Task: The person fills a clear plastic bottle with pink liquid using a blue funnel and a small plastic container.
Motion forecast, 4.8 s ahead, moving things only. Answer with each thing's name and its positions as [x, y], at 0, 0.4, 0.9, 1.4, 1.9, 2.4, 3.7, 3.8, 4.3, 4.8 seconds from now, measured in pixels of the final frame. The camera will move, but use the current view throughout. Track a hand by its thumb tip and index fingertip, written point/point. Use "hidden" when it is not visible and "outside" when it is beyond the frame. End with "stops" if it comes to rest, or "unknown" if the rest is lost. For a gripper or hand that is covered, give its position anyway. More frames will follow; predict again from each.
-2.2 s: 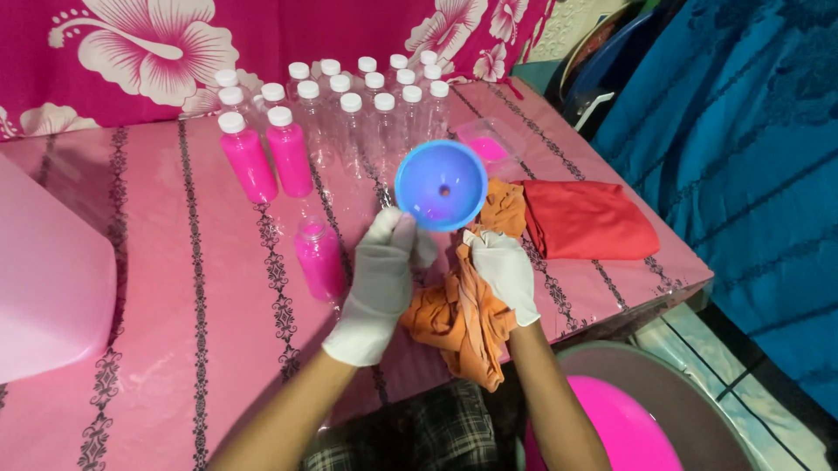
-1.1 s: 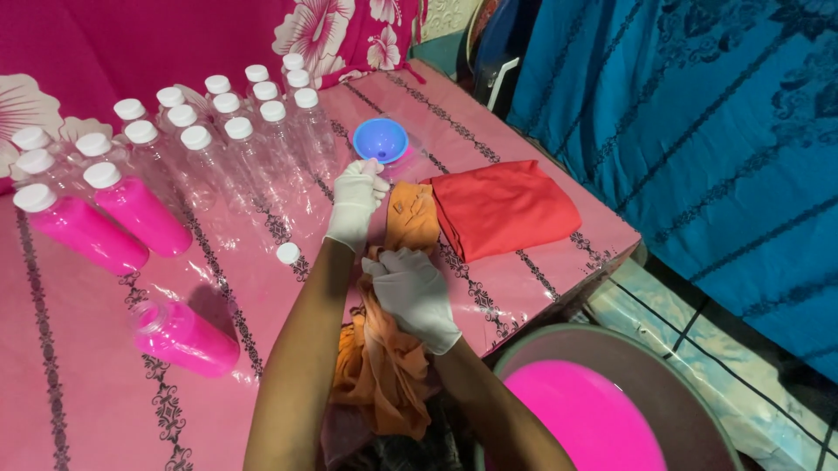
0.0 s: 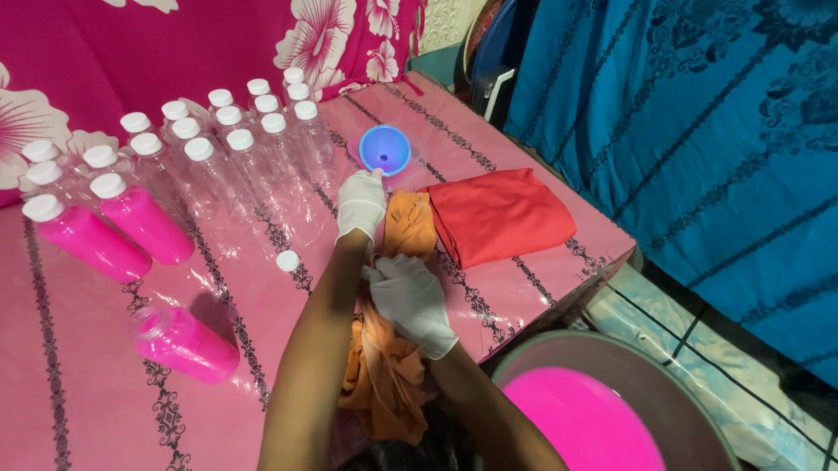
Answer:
blue funnel: [385, 150] [359, 155] stops
orange cloth: [388, 347] [372, 356] [331, 387] stops
white bottle cap: [287, 260] [287, 260] [281, 257] [275, 253] [269, 249] [232, 258] [108, 329] [101, 337] [118, 338] [136, 333]
left hand: [378, 173]/[374, 187] [351, 144]/[347, 167] [148, 209]/[174, 184] outside/[65, 301] [63, 393]/[118, 303] [187, 355]/[153, 295] [215, 364]/[196, 324] [216, 363]/[198, 322] [229, 351]/[196, 323] [213, 340]/[188, 310]
right hand: [362, 270]/[378, 285] [385, 246]/[389, 253] [321, 196]/[322, 195] [231, 270]/[253, 243] [248, 276]/[273, 261] [223, 262]/[215, 248] [107, 337]/[73, 336] [88, 342]/[74, 349] [93, 336]/[78, 336] [137, 340]/[115, 342]

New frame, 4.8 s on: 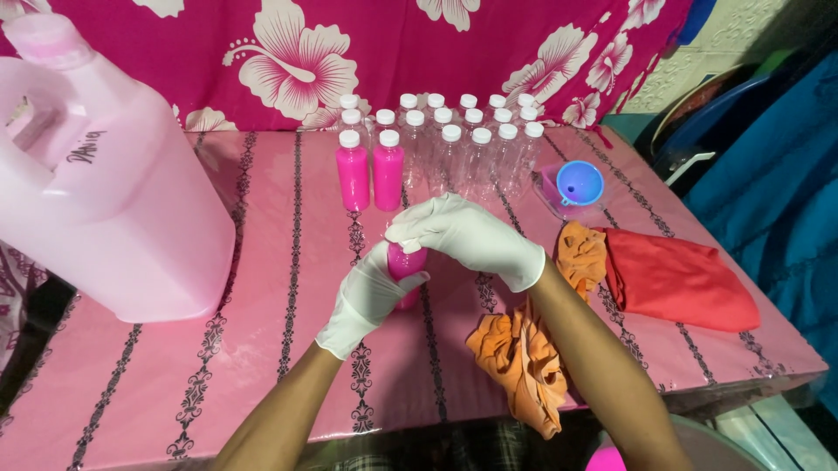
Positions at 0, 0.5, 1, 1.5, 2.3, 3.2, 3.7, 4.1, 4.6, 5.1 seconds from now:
plastic bottle of pink liquid: [406, 266] [410, 264] [414, 264] [413, 266] [409, 264] [403, 266] [421, 216] [431, 175] [415, 175] [423, 170]
white bottle cap: [409, 243] [409, 239] [412, 231] [413, 234] [411, 229] [404, 230] [426, 171] [432, 134] [415, 136] [427, 132]
left hand: [428, 274]/[418, 245] [421, 280]/[415, 248] [429, 276]/[422, 248] [425, 278]/[428, 250] [423, 271]/[418, 246] [404, 273]/[394, 237] [332, 223]/[338, 204] [342, 224]/[344, 208] [343, 227]/[345, 212] [322, 227]/[340, 216]
right hand: [405, 249]/[395, 243] [400, 249]/[393, 243] [382, 245]/[421, 258] [396, 245]/[389, 233] [389, 240]/[387, 226] [380, 250]/[375, 226] [407, 189]/[424, 190] [414, 144]/[453, 134] [434, 121]/[438, 130] [471, 116]/[462, 80]

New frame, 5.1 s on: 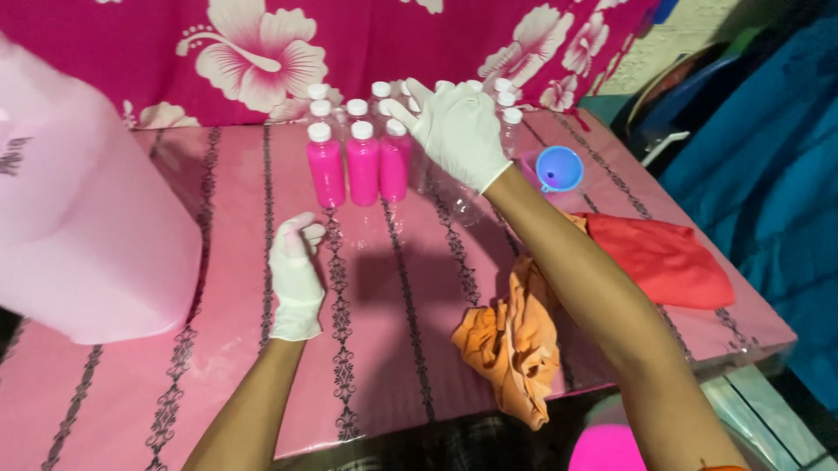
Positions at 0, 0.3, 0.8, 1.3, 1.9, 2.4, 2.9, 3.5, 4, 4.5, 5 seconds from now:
orange cloth: [516, 335] [516, 335] [516, 335] [516, 335] [516, 335] [516, 335] [516, 335] [516, 335] [516, 335] [538, 308] [642, 234]
red folded cloth: [661, 262] [661, 262] [662, 257] [594, 204] [462, 259] [415, 324] [604, 221] [715, 272] [713, 262] outside outside
left hand: [290, 230]/[309, 217] [269, 233]/[305, 221] [261, 228]/[302, 214] [256, 231]/[288, 216] [284, 235]/[318, 228] [198, 234]/[244, 217] [204, 230]/[245, 218] [205, 237]/[244, 223] [205, 239]/[246, 224] [202, 235]/[244, 222] [222, 234]/[251, 218]
right hand: [443, 106]/[432, 68] [549, 187]/[547, 205] [630, 277]/[636, 255] [596, 149]/[591, 165] [400, 263]/[421, 229] [368, 260]/[371, 257] [609, 147]/[595, 144] [649, 270]/[649, 246] [683, 308]/[669, 265] [487, 419]/[488, 338] [695, 236]/[677, 201]

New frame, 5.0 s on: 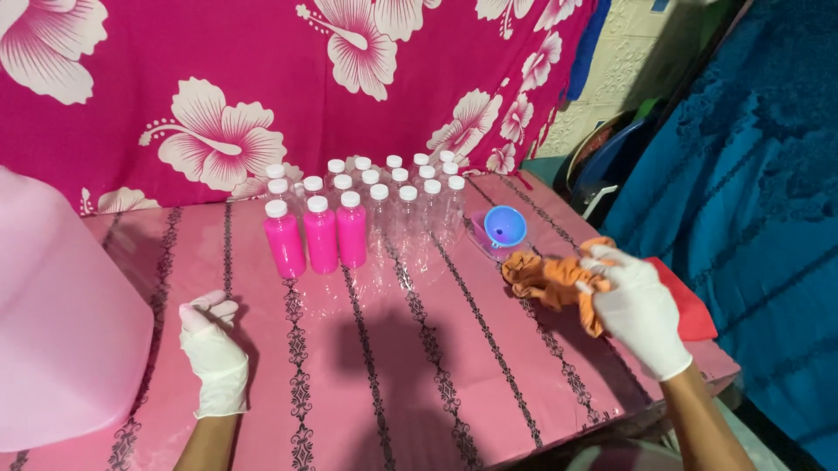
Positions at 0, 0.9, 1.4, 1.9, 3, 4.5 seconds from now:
orange cloth: [563, 280] [575, 245] stops
empty clear plastic bottle: [380, 226] [380, 226] [391, 232] [387, 261] [344, 363] [324, 332]
white bottle cap: [378, 192] [378, 192] [391, 197] [397, 210] hidden [453, 270]
left hand: [190, 311]/[219, 294] [207, 310]/[241, 297] [221, 318]/[252, 304] [257, 313]/[274, 301] [360, 343]/[367, 307] [328, 325]/[293, 286]
right hand: [605, 278]/[588, 250] [458, 185]/[460, 168] [434, 168]/[424, 186] [398, 212]/[399, 233] [360, 320]/[350, 331] [485, 232]/[493, 262]

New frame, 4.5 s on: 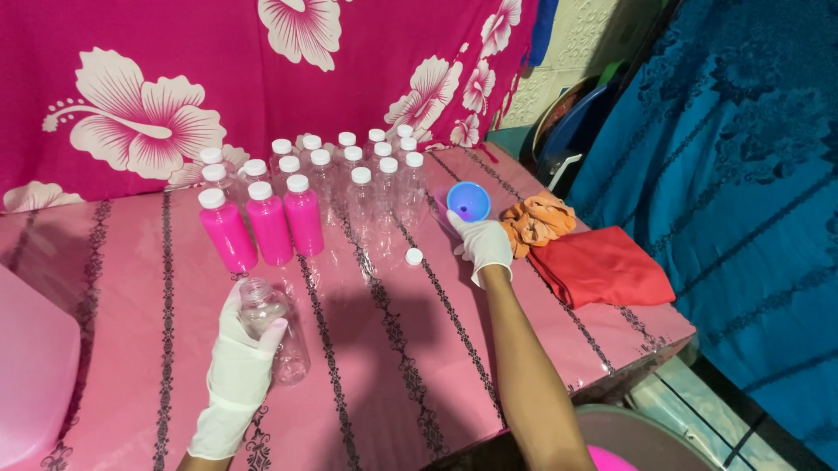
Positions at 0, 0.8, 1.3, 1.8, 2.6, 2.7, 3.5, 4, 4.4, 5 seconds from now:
blue funnel: [469, 201] [477, 204] [476, 199] [472, 194] [463, 175] [446, 171] [345, 210] [313, 226] [289, 264] [293, 266]
empty clear plastic bottle: [275, 332] [276, 335] [275, 333] [279, 333] [338, 300] [352, 287] [345, 269] [337, 278] [330, 305] [330, 313]
left hand: [280, 324]/[239, 284] [284, 324]/[244, 286] [282, 322]/[246, 285] [286, 321]/[249, 284] [360, 306]/[324, 262] [372, 296]/[337, 255] [372, 272]/[332, 236] [361, 274]/[314, 241] [363, 311]/[322, 270] [363, 318]/[322, 288]
right hand: [446, 214]/[456, 244] [456, 214]/[468, 239] [469, 210]/[473, 224] [473, 206]/[472, 224] [468, 195]/[464, 200] [461, 190]/[456, 194] [420, 217]/[427, 194] [431, 218]/[428, 178] [484, 227]/[474, 187] [483, 230]/[491, 227]

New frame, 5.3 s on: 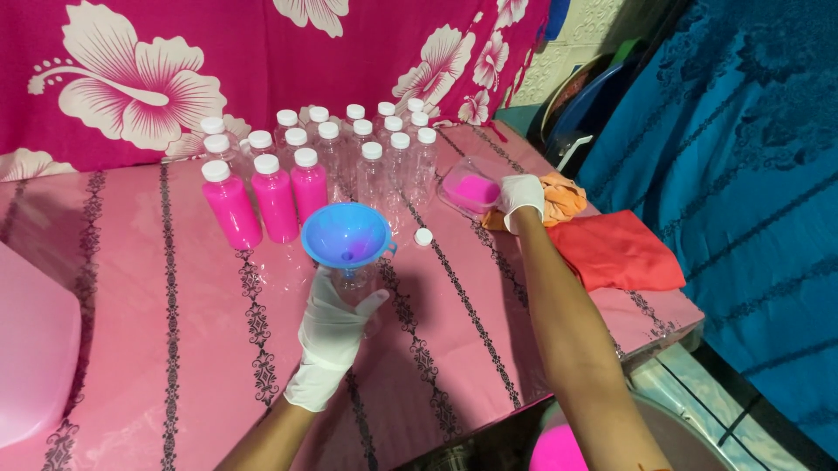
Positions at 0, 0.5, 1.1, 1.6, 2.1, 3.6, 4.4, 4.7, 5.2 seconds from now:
blue funnel: [346, 237] [347, 237] [343, 235] [348, 235] [353, 236] [370, 266] stops
empty clear plastic bottle: [355, 288] [355, 288] [352, 286] [356, 286] [361, 289] [372, 311] [370, 319] stops
small clear plastic container: [473, 188] [484, 177] [483, 180] [489, 176] [513, 131] [381, 211] [381, 211] [379, 217] [389, 201]
left hand: [388, 296]/[342, 262] [390, 293]/[336, 256] [389, 293]/[338, 257] [393, 294]/[338, 259] [394, 296]/[345, 260] [395, 330]/[364, 291] [377, 284]/[322, 263] [373, 288]/[316, 256] [370, 281]/[353, 278]
right hand: [507, 192]/[508, 198] [521, 181]/[521, 185] [520, 178]/[515, 184] [522, 178]/[518, 187] [543, 136]/[546, 144] [456, 167]/[442, 179] [446, 166]/[437, 177] stops

